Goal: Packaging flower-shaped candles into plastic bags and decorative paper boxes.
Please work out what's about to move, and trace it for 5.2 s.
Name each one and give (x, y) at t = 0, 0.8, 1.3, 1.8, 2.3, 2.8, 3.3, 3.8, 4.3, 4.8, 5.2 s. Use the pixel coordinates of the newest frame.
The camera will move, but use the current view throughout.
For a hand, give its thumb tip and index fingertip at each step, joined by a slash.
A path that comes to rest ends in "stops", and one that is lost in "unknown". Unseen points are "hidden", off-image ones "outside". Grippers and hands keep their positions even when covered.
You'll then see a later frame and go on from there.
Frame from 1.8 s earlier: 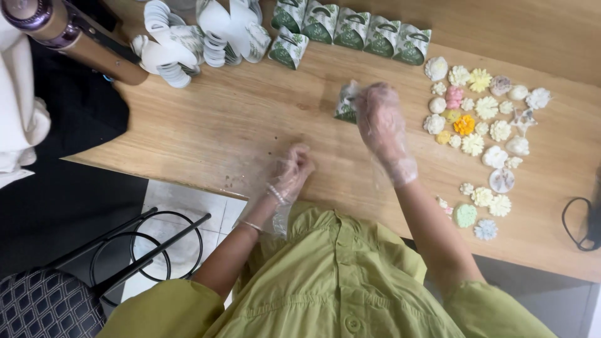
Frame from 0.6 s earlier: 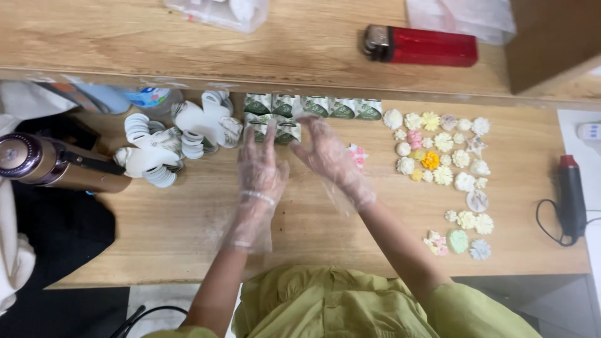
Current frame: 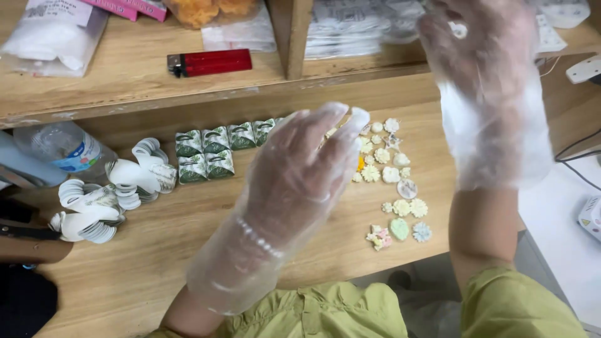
small printed plastic bag: hidden hidden hidden hidden (372, 179) (311, 231) (317, 265) (311, 256) (315, 235) (332, 240) (336, 236)
left hand: (354, 143)/(360, 112) (410, 98)/(406, 45) (399, 83)/(405, 42) (388, 89)/(396, 41) (308, 209)/(337, 174) (300, 232)/(304, 224) (327, 268)/(331, 249) (288, 259)/(292, 225) (306, 223)/(307, 221) (331, 244)/(338, 245) (330, 245)/(334, 241)
right hand: (442, 1)/outside outside outside (391, 5)/outside (407, 189)/(400, 188) (338, 229)/(345, 203) (322, 247)/(314, 244) (327, 247)/(326, 238) (349, 228)/(350, 237) (336, 243)/(319, 248) (346, 238)/(334, 243)

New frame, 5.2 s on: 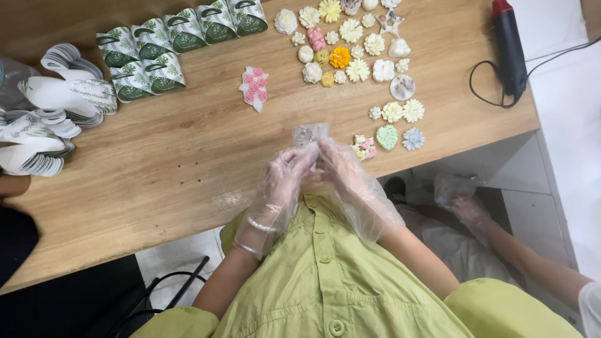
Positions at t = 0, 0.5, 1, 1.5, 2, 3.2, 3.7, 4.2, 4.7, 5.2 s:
small printed plastic bag: (311, 143) (288, 147) (296, 150) (273, 141) (302, 153) (314, 166) (317, 163) (314, 165) (284, 172) (275, 171)
small white flower candle: (375, 113) (375, 113) (375, 113) (375, 113) (375, 113) (375, 113) (387, 116) (379, 95) (332, 104) (322, 96)
left hand: (305, 155)/(311, 148) (295, 149)/(298, 152) (296, 155)/(299, 157) (298, 157)/(298, 167) (321, 187)/(290, 115) (317, 186)/(297, 137) (318, 181)/(298, 136) (315, 185)/(294, 138) (285, 190)/(263, 147) (277, 188)/(255, 144)
right hand: (321, 145)/(309, 151) (290, 162)/(281, 158) (302, 160)/(297, 152) (289, 157)/(285, 133) (314, 150)/(304, 151) (387, 125)/(389, 93) (385, 125)/(391, 109) (368, 110)/(378, 81) (332, 117)/(332, 84) (326, 107)/(327, 78)

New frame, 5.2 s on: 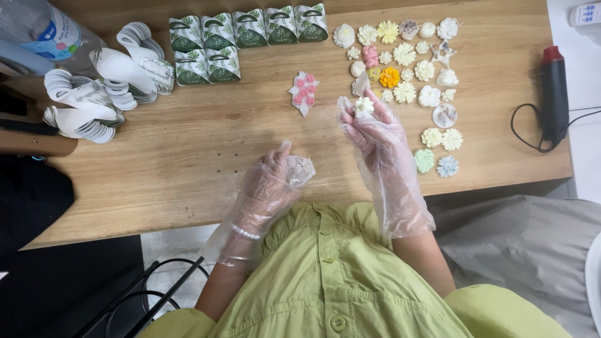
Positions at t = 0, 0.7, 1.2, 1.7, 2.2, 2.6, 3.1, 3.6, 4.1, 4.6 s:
small printed plastic bag: (299, 171) (299, 171) (297, 170) (297, 169) (296, 170) (304, 167) (307, 169) (310, 173) (316, 167) (321, 158)
small white flower candle: (363, 106) (364, 108) (361, 97) (373, 97) (369, 117) (338, 138) (324, 155) (318, 163) (324, 162) (328, 154)
left hand: (297, 188)/(285, 142) (297, 187)/(284, 143) (296, 185)/(282, 141) (294, 184)/(283, 139) (293, 179)/(282, 140) (304, 182)/(288, 130) (301, 191)/(289, 128) (301, 194)/(300, 136) (306, 184)/(306, 125) (315, 175)/(309, 117)
right hand: (364, 118)/(368, 91) (351, 120)/(375, 102) (382, 107)/(370, 78) (383, 106)/(387, 80) (378, 111)/(364, 101) (350, 138)/(347, 123) (333, 157)/(332, 143) (329, 167)/(326, 150) (337, 172)/(336, 141) (345, 161)/(336, 139)

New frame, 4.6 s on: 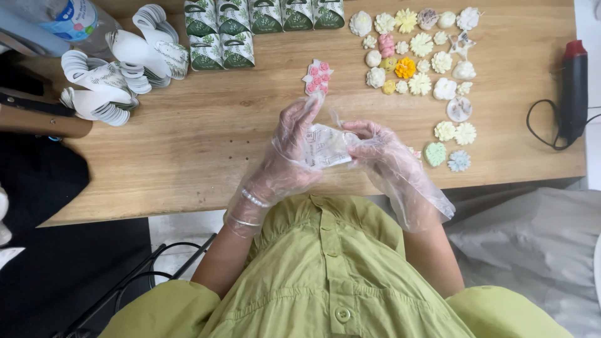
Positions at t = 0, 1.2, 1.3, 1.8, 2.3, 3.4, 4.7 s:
small printed plastic bag: (328, 146) (337, 125) (340, 119) (347, 125) (350, 119) (360, 130) (358, 138)
small white flower candle: (334, 144) (336, 123) (337, 118) (338, 121) (343, 116) (350, 121) (347, 139)
left hand: (321, 164)/(317, 103) (309, 102)/(315, 98) (312, 95)/(316, 97) (322, 101)/(325, 98) (338, 123)/(335, 104) (354, 149)/(342, 90) (341, 124)/(338, 110)
right hand: (351, 151)/(343, 129) (355, 122)/(357, 106) (356, 116)/(362, 105) (355, 125)/(359, 111) (359, 116)/(363, 100) (364, 121)/(366, 113) (386, 139)/(355, 130)

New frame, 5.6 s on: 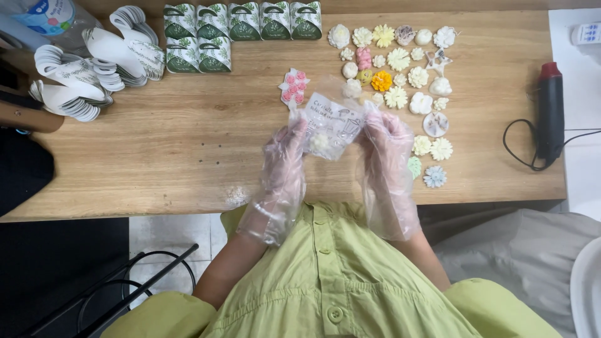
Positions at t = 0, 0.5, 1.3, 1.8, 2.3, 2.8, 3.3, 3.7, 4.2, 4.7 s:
small printed plastic bag: (331, 127) (335, 135) (334, 152) (334, 156) (341, 161) (345, 157) (347, 154) (353, 151) (336, 143) (310, 133)
small white flower candle: (321, 143) (327, 154) (327, 158) (333, 160) (339, 163) (350, 160) (350, 154) (352, 153) hidden hidden
left hand: (304, 125)/(305, 130) (326, 134)/(328, 127) (334, 169)/(323, 130) (335, 164)/(324, 126) (334, 178)/(328, 128) (339, 167)/(334, 128) (340, 169)/(327, 140) (341, 169)/(331, 154) (334, 167)/(331, 162) (304, 157)/(299, 147)
right hand: (372, 116)/(365, 114) (383, 121)/(374, 119) (354, 133)/(351, 138) (341, 130)/(345, 138) (362, 118)/(344, 135) (354, 120)/(325, 132) (357, 132)/(332, 123) (362, 119)/(344, 122) (357, 125)/(340, 119) (316, 146)/(306, 144)

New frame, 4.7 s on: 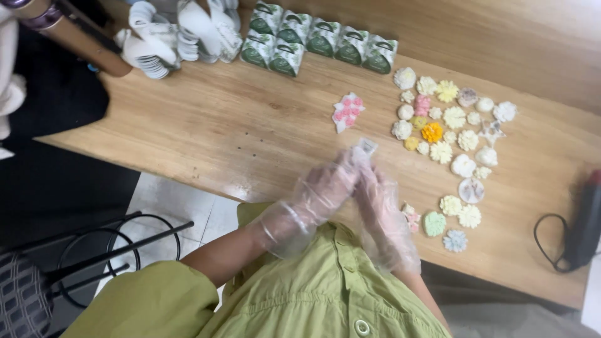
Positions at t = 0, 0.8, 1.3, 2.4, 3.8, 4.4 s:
small printed plastic bag: (362, 155) (388, 188) (391, 189) (395, 196) (375, 178) (358, 184)
small white flower candle: hidden (389, 184) (393, 186) (396, 192) (374, 177) hidden
unfolded paper box with handles: hidden hidden hidden hidden (352, 177) (364, 175)
left hand: (350, 175)/(348, 164) (165, 64)/(175, 21) (180, 33)/(170, 25) (173, 38)/(175, 23) (357, 204)/(362, 203) (363, 207)/(369, 209)
right hand: (364, 168)/(352, 164) (405, 189)/(395, 178) (407, 184)/(397, 179) (413, 198)/(403, 190) (386, 172)/(378, 170) (361, 175)/(366, 172)

